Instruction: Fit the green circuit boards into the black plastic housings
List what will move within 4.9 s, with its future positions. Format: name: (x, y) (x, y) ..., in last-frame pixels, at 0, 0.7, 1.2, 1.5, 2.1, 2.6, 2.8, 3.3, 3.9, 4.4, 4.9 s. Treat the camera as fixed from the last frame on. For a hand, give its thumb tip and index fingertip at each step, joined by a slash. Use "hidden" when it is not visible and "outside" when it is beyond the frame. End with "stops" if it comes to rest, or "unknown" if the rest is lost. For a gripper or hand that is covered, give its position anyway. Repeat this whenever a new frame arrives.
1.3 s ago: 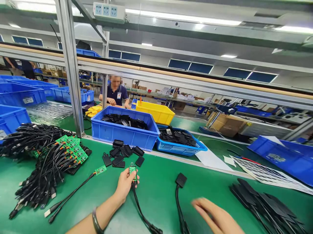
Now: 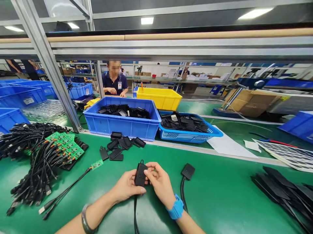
black plastic housing base with loop: (140, 177) (141, 172) (165, 170) (178, 169) (212, 165) stops
black plastic housing cover: (141, 174) (142, 170) (167, 168) (180, 167) (212, 165) stops
green circuit board with black cables: (97, 164) (97, 164) (97, 164) (99, 161) (150, 169) (196, 174) (190, 163) (135, 167) (134, 170) (133, 173) (133, 174)
black plastic housing base with loop: (104, 153) (104, 153) (104, 153) (104, 153) (103, 151) (110, 147) (129, 163) (134, 171) (134, 172) (133, 173) (133, 175)
left hand: (148, 193)/(148, 175) (150, 190)/(148, 170) (117, 166)/(120, 159) (95, 163)/(96, 157) (112, 155)/(107, 152) (114, 150)/(111, 145) (129, 162)/(130, 157) (138, 174)/(136, 163) (139, 174)/(137, 163) (136, 168)/(134, 166) (137, 170)/(135, 168)
right hand: (145, 170)/(146, 167) (140, 174)/(142, 164) (175, 163)/(179, 157) (188, 166)/(181, 158) (154, 173)/(151, 182) (200, 183)/(194, 177) (192, 169)/(187, 176) (147, 177)/(137, 167) (146, 180)/(137, 171) (141, 180)/(143, 192) (139, 183)/(142, 193)

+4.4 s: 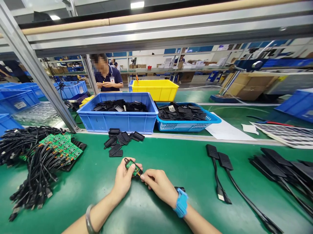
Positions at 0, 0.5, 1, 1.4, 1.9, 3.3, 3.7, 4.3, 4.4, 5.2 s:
closed black housing with cables: (225, 161) (225, 161) (225, 161) (225, 161) (225, 161) (225, 161) (225, 161) (225, 161) (225, 161) (214, 147)
green circuit board with black cables: (133, 168) (133, 169) (121, 161) (125, 160) (130, 163) hidden hidden hidden hidden hidden
black plastic housing base with loop: (134, 168) (133, 170) (121, 163) (124, 161) (130, 163) (143, 173) (142, 173) (142, 166) (144, 165) (202, 149)
black plastic housing cover: hidden hidden hidden (130, 139) (144, 165) (144, 172) (143, 172) (144, 165) (145, 164) (202, 148)
left hand: (136, 163)/(133, 161) (136, 165)/(134, 163) (126, 157)/(126, 157) (134, 163)/(131, 157) (142, 169)/(137, 161) (151, 188)/(151, 171) (152, 186)/(150, 169) (152, 192)/(144, 157) (151, 193)/(143, 158) (143, 184)/(147, 171)
right hand: (141, 174)/(145, 186) (140, 177)/(144, 186) (134, 154)/(135, 161) (127, 143)/(125, 143) (146, 170)/(150, 170) (150, 166)/(151, 165) (149, 166)/(149, 164) (142, 174)/(143, 157) (146, 171)/(144, 156) (200, 151)/(205, 145)

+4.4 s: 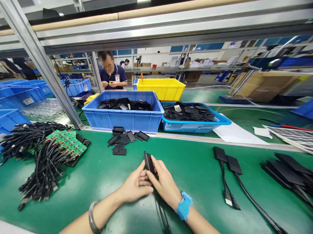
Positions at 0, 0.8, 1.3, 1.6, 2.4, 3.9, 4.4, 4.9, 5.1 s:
closed black housing with cables: (234, 165) (222, 149) (216, 154) (214, 158) (209, 166) hidden hidden hidden hidden
black plastic housing base with loop: (148, 164) (209, 151) (206, 157) (201, 161) (200, 172) hidden hidden hidden hidden
black plastic housing cover: (149, 163) (209, 150) (206, 155) (201, 160) (200, 171) hidden hidden hidden hidden
strip of green circuit boards with cables: hidden hidden hidden hidden hidden (61, 139) (66, 144) (57, 149) (59, 170)
left hand: (155, 193)/(147, 157) (147, 183)/(151, 170) (147, 187)/(152, 172) (147, 186)/(152, 173) (148, 184)/(152, 175) (147, 181)/(152, 170) (71, 140)/(68, 127) (61, 149)/(59, 128) (63, 164)/(68, 140)
right hand: (150, 170)/(148, 155) (207, 153)/(212, 147) (197, 157)/(207, 147) (196, 162)/(199, 150) (193, 177)/(204, 157) unknown

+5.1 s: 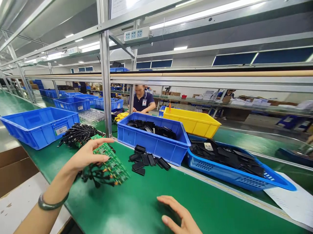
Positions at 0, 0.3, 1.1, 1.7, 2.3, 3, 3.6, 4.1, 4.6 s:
strip of green circuit boards with cables: (111, 159) (167, 185) (167, 191) (170, 195) (169, 195) (169, 196) (170, 199) (186, 199) (181, 194)
left hand: (110, 157)/(113, 143) (156, 180)/(155, 179) (163, 186)/(159, 189) (166, 193)/(165, 203) (167, 195)/(167, 198) (168, 197)/(165, 197) (165, 204)/(160, 200) (177, 197)/(177, 197) (191, 221)/(180, 198)
right hand: (164, 217)/(157, 200) (194, 194)/(168, 189) (176, 192)/(170, 193) (172, 193)/(173, 198) (174, 195)/(168, 193) (172, 193)/(167, 191) (166, 196)/(167, 192) (182, 194)/(183, 195) (186, 196)/(180, 191)

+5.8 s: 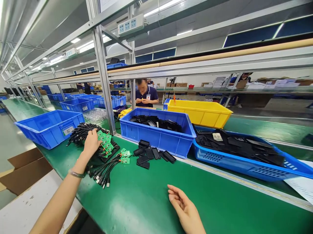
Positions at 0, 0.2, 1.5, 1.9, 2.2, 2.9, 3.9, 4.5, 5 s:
strip of green circuit boards with cables: (104, 140) (98, 136) (171, 187) (169, 186) (170, 191) (177, 188) (189, 188) (146, 161) hidden
green circuit board with black cables: hidden hidden hidden hidden hidden hidden hidden (185, 184) (176, 184)
left hand: (100, 140)/(97, 130) (97, 137)/(91, 127) (169, 186)/(170, 186) (171, 188)/(169, 190) (171, 194)/(165, 195) (170, 184)/(172, 189) (186, 197)/(183, 184) (144, 173)/(142, 154) (134, 154)/(135, 146)
right hand: (169, 195)/(167, 187) (169, 195)/(167, 188) (182, 184)/(177, 184) (178, 185)/(173, 185) (173, 187)/(172, 191) (176, 185)/(174, 184) (188, 185)/(186, 183) (186, 184)/(182, 182) (182, 202)/(187, 208)

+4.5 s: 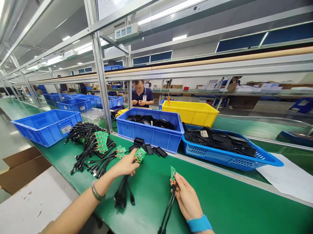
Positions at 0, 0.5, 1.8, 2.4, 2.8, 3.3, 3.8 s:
strip of green circuit boards with cables: (140, 155) hidden (113, 146) stops
green circuit board with black cables: (173, 174) (166, 174) (154, 167) (152, 172) (152, 172) (151, 173) (153, 175)
left hand: (137, 165)/(137, 149) (130, 150)/(131, 143) (152, 169)/(153, 159) (155, 168)/(153, 167) (156, 168)/(153, 168) (155, 168)/(151, 167) (157, 170)/(153, 169)
right hand: (174, 173)/(171, 172) (171, 189)/(175, 194) (167, 179)/(166, 185) (162, 186)/(162, 196) (161, 186)/(162, 197) (160, 186)/(160, 195) (157, 184)/(158, 196)

